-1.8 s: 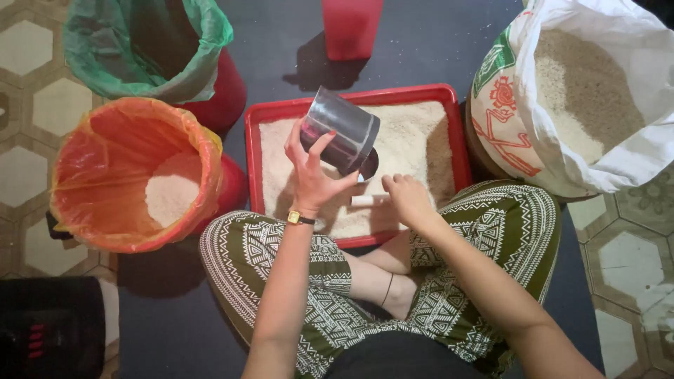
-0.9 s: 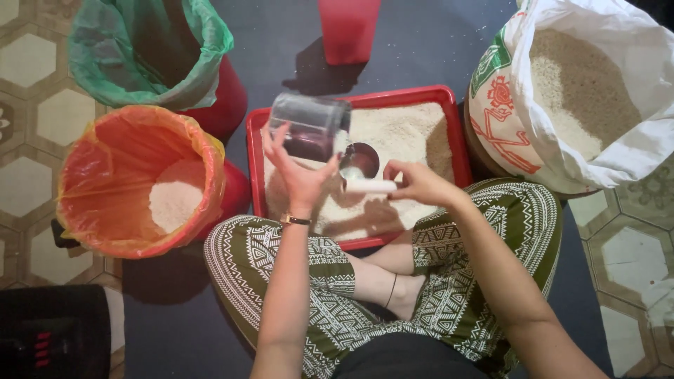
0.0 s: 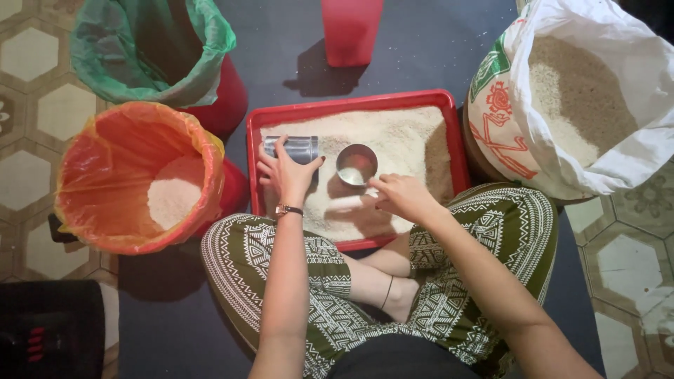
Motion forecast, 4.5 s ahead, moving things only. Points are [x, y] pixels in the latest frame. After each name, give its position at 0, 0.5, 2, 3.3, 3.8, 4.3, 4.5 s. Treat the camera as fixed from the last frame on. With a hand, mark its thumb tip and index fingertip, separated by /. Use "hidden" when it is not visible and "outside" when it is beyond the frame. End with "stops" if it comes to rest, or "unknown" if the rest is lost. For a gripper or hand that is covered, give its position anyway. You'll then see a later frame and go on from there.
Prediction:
large steel cup: [292, 151] [294, 149] [293, 152] [314, 139] [318, 134] [330, 133] [322, 129]
small steel measuring cup: [356, 165] [359, 147] [330, 110] [363, 165] [356, 158] [361, 164] [354, 161]
left hand: [325, 157]/[287, 137] [328, 156]/[290, 136] [323, 158]/[289, 138] [319, 140]/[275, 123] [346, 166]/[307, 129] [350, 170]/[324, 137] [349, 166]/[312, 135]
right hand: [380, 205]/[371, 185] [351, 169]/[373, 160] [329, 135]/[345, 116] [369, 183]/[373, 178] [357, 178]/[361, 165] [353, 189]/[378, 169] [367, 204]/[370, 194]

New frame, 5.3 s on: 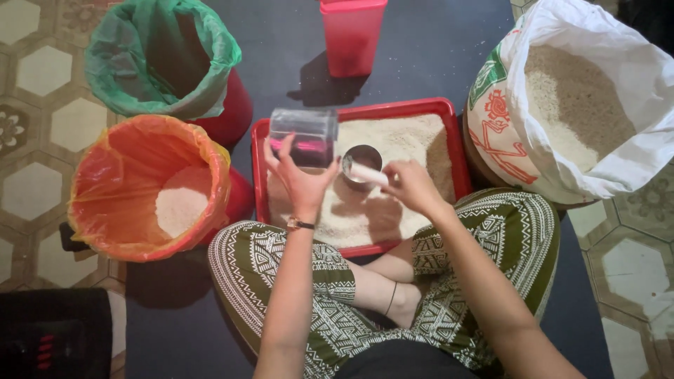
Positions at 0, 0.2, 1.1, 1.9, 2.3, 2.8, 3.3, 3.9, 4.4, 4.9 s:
large steel cup: [303, 137] [288, 146] [294, 159] [296, 158] [296, 158] [308, 160] [318, 161] [321, 142] [338, 138] [322, 135]
small steel measuring cup: [361, 166] [361, 166] [365, 160] [198, 182] [201, 179] [386, 139] [389, 156] [366, 166] stops
white plastic tube: [377, 177] [367, 146] [363, 199] stops
left hand: [339, 160]/[296, 137] [323, 159]/[284, 135] [325, 168]/[294, 148] [327, 169]/[295, 149] [326, 170]/[296, 148] [339, 171]/[308, 148] [344, 168]/[311, 143] [328, 149]/[287, 134] [361, 175]/[332, 142] [350, 162]/[305, 137]
right hand: [381, 189]/[386, 178] [376, 158]/[377, 145] [356, 174]/[371, 168] [164, 214]/[158, 192] [178, 204]/[156, 193] [380, 151]/[389, 141] [397, 157]/[394, 160] [372, 187]/[369, 184] [381, 199]/[380, 192] [378, 200]/[378, 193]

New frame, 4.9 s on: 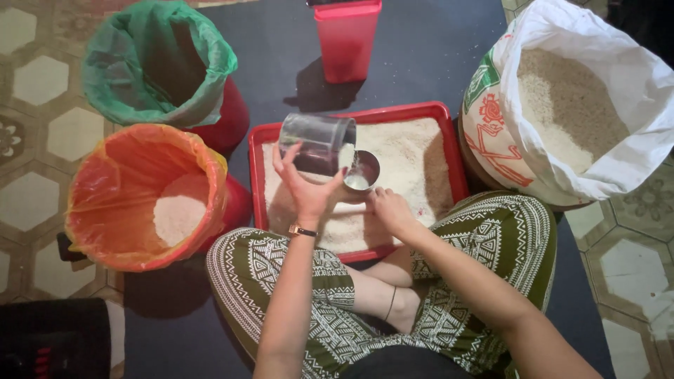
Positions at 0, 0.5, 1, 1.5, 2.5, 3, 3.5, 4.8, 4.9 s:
large steel cup: [318, 143] [296, 165] [296, 164] [295, 163] [304, 165] [311, 166] [339, 170] [335, 147] [334, 146]
small steel measuring cup: [361, 172] [361, 172] [361, 172] [321, 146] [228, 149] [375, 158] [386, 166] [366, 174] [366, 174]
white plastic tube: [363, 207] [355, 149] [364, 208] stops
left hand: [347, 169]/[302, 145] [329, 172]/[294, 153] [329, 170]/[294, 153] [325, 167]/[297, 153] [334, 174]/[301, 154] [343, 177]/[308, 152] [353, 173]/[320, 151] [359, 179]/[329, 153] [359, 178]/[327, 153]
right hand: [376, 206]/[376, 199] [373, 156]/[373, 148] [386, 202]/[381, 189] [312, 167]/[334, 152] [194, 159]/[190, 161] [370, 169]/[381, 169] [397, 161]/[395, 171] [378, 202]/[376, 198] [377, 203]/[376, 200]

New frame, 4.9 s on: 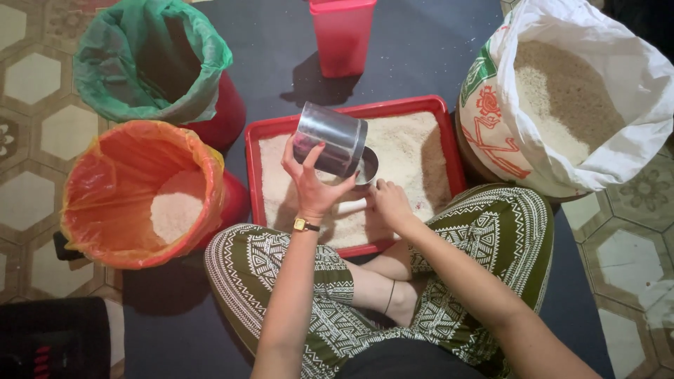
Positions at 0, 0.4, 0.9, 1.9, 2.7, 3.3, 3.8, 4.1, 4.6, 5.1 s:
large steel cup: [331, 140] [303, 143] [293, 152] [283, 170] stops
small steel measuring cup: [364, 168] [364, 168] [364, 168] [367, 166] [202, 164] [119, 184] [123, 187] [242, 158] [374, 177] [396, 165]
white plastic tube: [364, 204] [451, 129] [404, 83] [373, 196] [370, 202] stops
left hand: [357, 172]/[324, 146] [332, 153]/[277, 139] [323, 156]/[276, 138] [360, 186]/[363, 179] [190, 195]/[185, 194] [122, 217]/[132, 212] [128, 220]/[141, 220] [210, 172]/[216, 175] [358, 200]/[358, 181] [155, 283]/[131, 279]
right hand: [375, 198]/[373, 194] [453, 169]/[448, 161] [427, 131]/[421, 113] [378, 196]/[382, 188] [376, 232]/[382, 214] [328, 222]/[316, 209] [256, 219]/[239, 211] [284, 222]/[264, 213] [377, 199]/[383, 195] [397, 176]/[400, 176]

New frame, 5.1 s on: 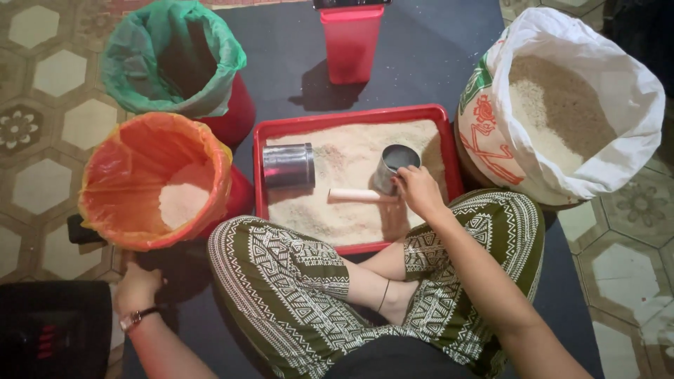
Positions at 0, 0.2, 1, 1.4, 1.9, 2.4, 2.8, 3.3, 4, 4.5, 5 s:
large steel cup: [288, 166] [288, 166] [288, 166] [288, 166] [289, 161] [322, 157] [325, 160] [322, 140] [327, 136] [301, 166] [301, 171]
small steel measuring cup: [396, 168] [400, 167] [399, 171] [400, 173] [405, 165] [380, 165] [385, 157] [362, 165] stops
white plastic tube: [362, 196] [362, 196] [362, 196] [362, 196] [362, 196] [362, 196] [362, 196] [362, 196] [374, 197] [363, 148] [383, 211]
left hand: [159, 275]/[137, 270] [163, 275]/[145, 252] [131, 225]/[127, 231] [65, 246]/[46, 239] [323, 170]/[278, 148] [343, 172]/[305, 141] [321, 163]/[291, 157] [341, 170]/[287, 137] [345, 176]/[315, 142] [325, 182]/[291, 154] [366, 195]/[366, 183]
right hand: [397, 181]/[400, 180] [398, 180]/[402, 181] [399, 183]/[401, 185] [403, 187]/[401, 186] [400, 179]/[401, 181] [384, 172]/[382, 179] [389, 168]/[386, 170] [365, 185]/[364, 178] [382, 206]/[380, 192] [375, 154]/[375, 147] [389, 215]/[385, 207]

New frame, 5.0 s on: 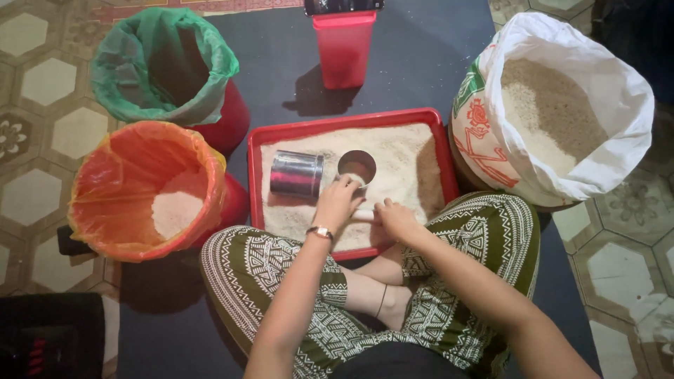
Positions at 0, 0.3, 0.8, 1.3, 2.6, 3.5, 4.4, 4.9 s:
large steel cup: [296, 174] [296, 174] [296, 174] [296, 174] [314, 173] [322, 150] [292, 157] [296, 169]
small steel measuring cup: [356, 171] [335, 158] [159, 169] [111, 195] [375, 174] [357, 177] stops
white plastic tube: [378, 216] [380, 217] [379, 219] [373, 217] [375, 219] [375, 221] [372, 208] [355, 163]
left hand: [361, 199]/[360, 187] [339, 181]/[339, 176] [145, 195]/[141, 188] [120, 231]/[119, 214] [338, 186]/[300, 153] [346, 184]/[307, 155] [325, 176]/[283, 149] [320, 175]/[292, 161]
right hand: [384, 219]/[380, 210] [380, 222]/[378, 212] [378, 223]/[379, 212] [370, 223]/[371, 212] [394, 168]/[390, 170] [377, 210]/[380, 206] [380, 219]/[381, 209] [369, 175]/[367, 160]

